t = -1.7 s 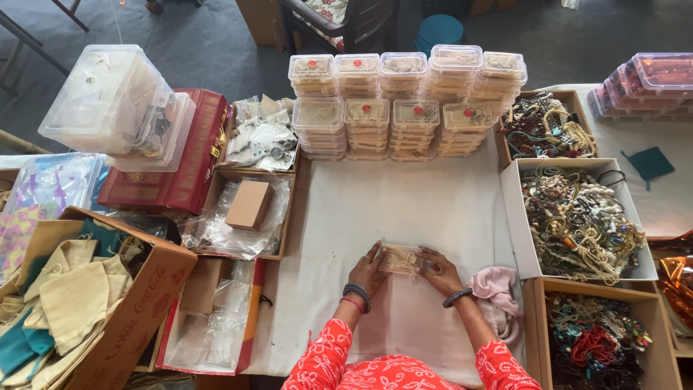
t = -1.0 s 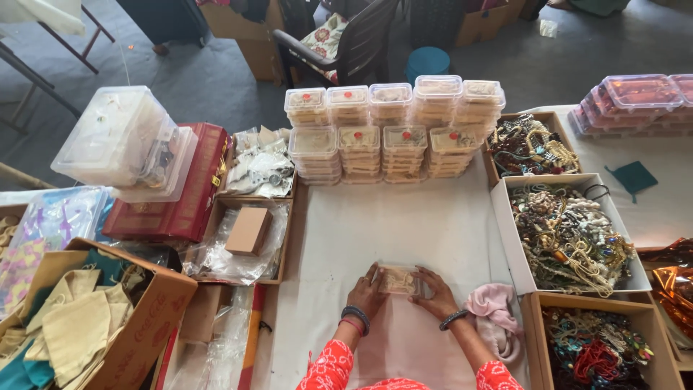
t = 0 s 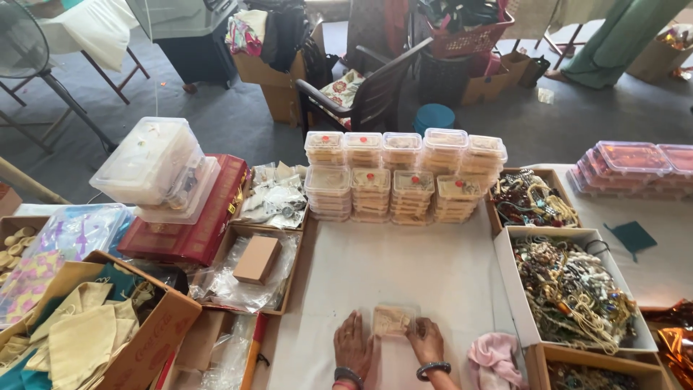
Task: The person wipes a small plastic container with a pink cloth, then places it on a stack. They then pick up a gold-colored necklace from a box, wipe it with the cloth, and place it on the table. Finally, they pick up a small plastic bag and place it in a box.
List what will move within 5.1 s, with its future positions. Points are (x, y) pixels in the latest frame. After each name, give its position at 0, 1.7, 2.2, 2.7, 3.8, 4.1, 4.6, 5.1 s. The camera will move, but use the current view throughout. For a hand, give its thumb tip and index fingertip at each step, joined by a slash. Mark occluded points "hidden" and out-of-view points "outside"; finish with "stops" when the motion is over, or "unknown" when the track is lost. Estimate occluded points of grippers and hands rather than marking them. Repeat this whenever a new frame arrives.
small clear plastic container: (394, 321) (398, 131) (400, 133) stops
pink cloth: (495, 359) hidden hidden hidden (472, 345) (473, 359) stops
right hand: (405, 328)/(416, 320) (402, 151)/(401, 119) (412, 149)/(402, 120) (422, 195)/(424, 189) (484, 382)/(488, 360) outside (591, 323)/(594, 320) (610, 301)/(612, 301)

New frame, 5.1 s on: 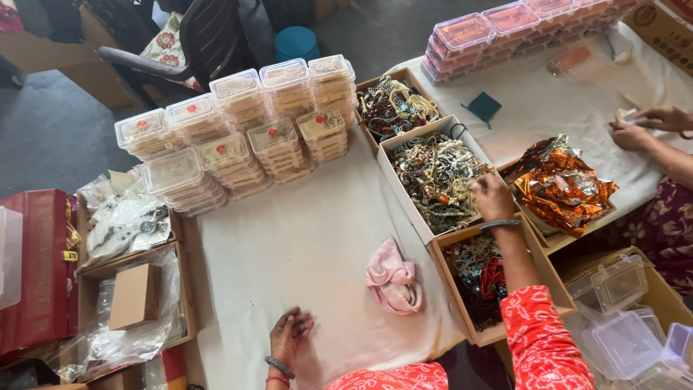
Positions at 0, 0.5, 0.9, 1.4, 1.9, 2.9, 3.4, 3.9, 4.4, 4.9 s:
pink cloth: (392, 278) (392, 278) (392, 278) (385, 274) (318, 310) (314, 308) (308, 301) (304, 303) (398, 270) (388, 281)
gold necklace with dark flower charms: hidden (468, 195) (337, 252) (311, 273) (320, 281) (322, 281) (327, 282) (326, 279) (313, 284) (322, 278)
left hand: (291, 315)/(297, 308) (289, 316)/(296, 309) (286, 313)/(293, 306) (328, 308)/(321, 288) (326, 343)/(323, 326) (323, 344)/(318, 327) (304, 320)/(296, 297) (304, 323)/(297, 299) (288, 304)/(288, 300) (311, 290)/(313, 283)
right hand: (474, 185)/(476, 184) (477, 171)/(475, 170) (368, 241)/(364, 238) (381, 289)/(377, 268) (326, 317)/(308, 315) (327, 312)/(305, 313) (322, 299)/(309, 282) (321, 306)/(297, 303) (406, 263)/(406, 258) (396, 280)/(399, 271)

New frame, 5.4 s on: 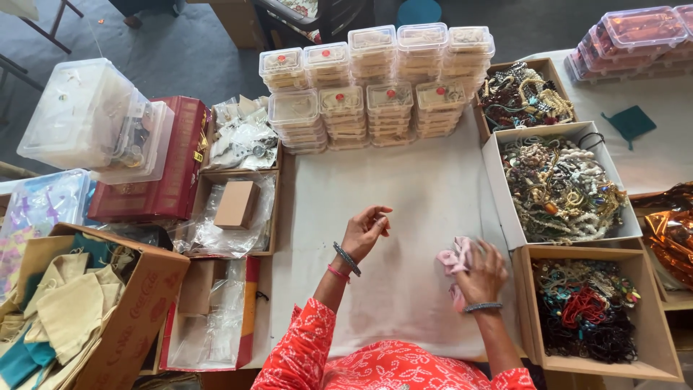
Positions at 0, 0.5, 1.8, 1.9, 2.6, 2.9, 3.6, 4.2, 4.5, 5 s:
pink cloth: (456, 268) (385, 267) stops
gold necklace with dark flower charms: (381, 219) (381, 223) (393, 222) (417, 225) (418, 220) (420, 219) (396, 204) (396, 213) (406, 217) (414, 216)
left hand: (385, 218)/(391, 211) (390, 222)/(395, 208) (354, 210)/(347, 194) (378, 221)/(372, 192) (397, 228)/(401, 223) (389, 212)/(400, 204) (396, 202)/(406, 188) (382, 200)/(385, 187) (388, 208)/(383, 197) (410, 224)/(409, 222)
right hand: (456, 264)/(468, 241) (414, 254)/(408, 231) (420, 206)/(414, 202) (411, 213)/(404, 207) (437, 199)/(429, 195) (442, 196)/(434, 192) (397, 216)/(394, 204) (414, 209)/(412, 207) (422, 207)/(416, 207) (425, 208)/(420, 205)

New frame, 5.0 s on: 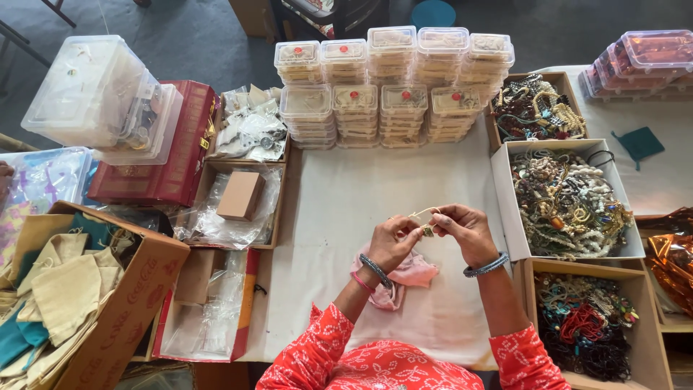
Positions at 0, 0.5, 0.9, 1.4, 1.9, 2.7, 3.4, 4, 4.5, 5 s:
pink cloth: (396, 275) (396, 275) (396, 275) (396, 275) (381, 270) (457, 279) (397, 260) (417, 219) (471, 233) (476, 241)
gold necklace with dark flower charms: (426, 223) (414, 221) (406, 230) (411, 226) (361, 222) (394, 229) (391, 227) (389, 241) (384, 243) (372, 254)
left hand: (421, 230)/(420, 229) (400, 214)/(406, 217) (404, 221)/(409, 230) (389, 225)/(395, 235) (371, 201)/(373, 207) (380, 290)/(385, 269) (375, 290)/(377, 265) (372, 286)/(373, 263) (355, 273)/(351, 263) (349, 256)/(351, 251)
right hand: (438, 216)/(432, 212) (439, 230)/(438, 221) (419, 234)/(416, 211) (430, 214)/(424, 206) (386, 252)/(395, 228) (462, 291)/(467, 271) (403, 262)/(389, 251) (431, 224)/(417, 209) (439, 229)/(440, 217) (386, 241)/(382, 237)

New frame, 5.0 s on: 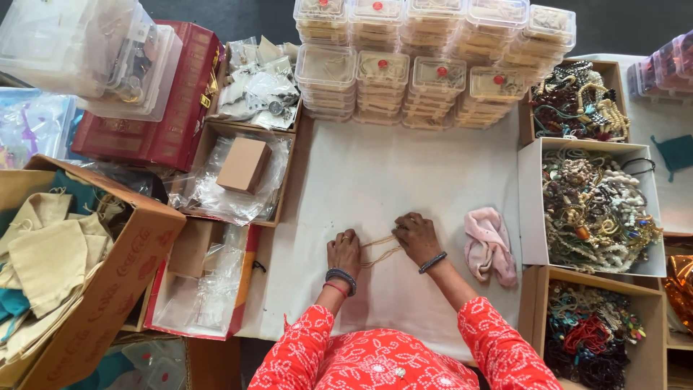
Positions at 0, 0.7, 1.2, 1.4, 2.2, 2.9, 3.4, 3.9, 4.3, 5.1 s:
gold necklace with dark flower charms: (381, 248) (406, 242) (405, 231) (403, 228) (429, 221) (407, 243) (402, 239) stops
left hand: (356, 246)/(358, 242) (387, 256)/(381, 252) (382, 209)/(380, 213) (381, 208)/(377, 214) (425, 211)/(420, 209) (396, 292)/(394, 265) (396, 300)/(401, 272) stops
right hand: (398, 237)/(394, 233) (426, 227)/(424, 225) (434, 231)/(428, 226) (438, 230)/(429, 222) (427, 225)/(428, 220) (433, 239)/(427, 228) (415, 231)/(421, 228) (413, 226)/(419, 219) (428, 215)/(429, 214) (414, 231)/(418, 230)

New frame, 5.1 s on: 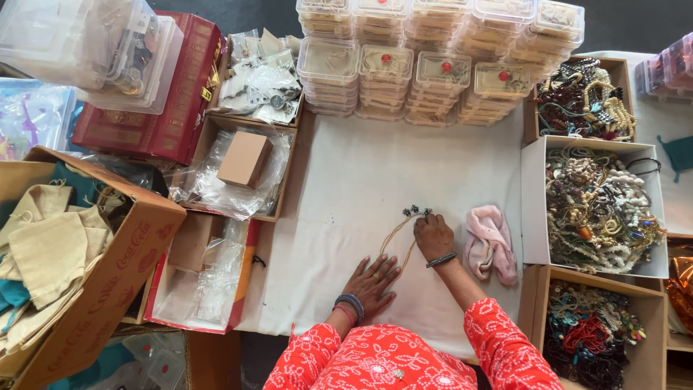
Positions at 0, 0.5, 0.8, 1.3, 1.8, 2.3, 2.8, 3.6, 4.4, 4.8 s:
pink cloth: (489, 243) (489, 243) (489, 243) (488, 225) (391, 258) (445, 224) (462, 222) (465, 235) (448, 233) (447, 236)
gold necklace with dark flower charms: (404, 231) (410, 231) (413, 235) (418, 234) (419, 231) (414, 242) (417, 243) (427, 239) (431, 241) (379, 258)
left hand: (393, 295)/(399, 267) (393, 293)/(399, 266) (391, 293)/(395, 267) (398, 289)/(401, 260) (395, 295)/(393, 271) (395, 294)/(400, 267) (396, 293)/(400, 267) (432, 242)/(435, 240) (436, 241)/(436, 243) (428, 236)/(429, 239)
right hand: (415, 225)/(420, 224) (440, 234)/(440, 228) (443, 243)/(440, 230) (468, 240)/(490, 219) (406, 264)/(390, 255) (458, 225)/(457, 212) (474, 214)/(474, 207) (478, 232)/(471, 222) (446, 242)/(443, 230) (443, 250)/(443, 243)

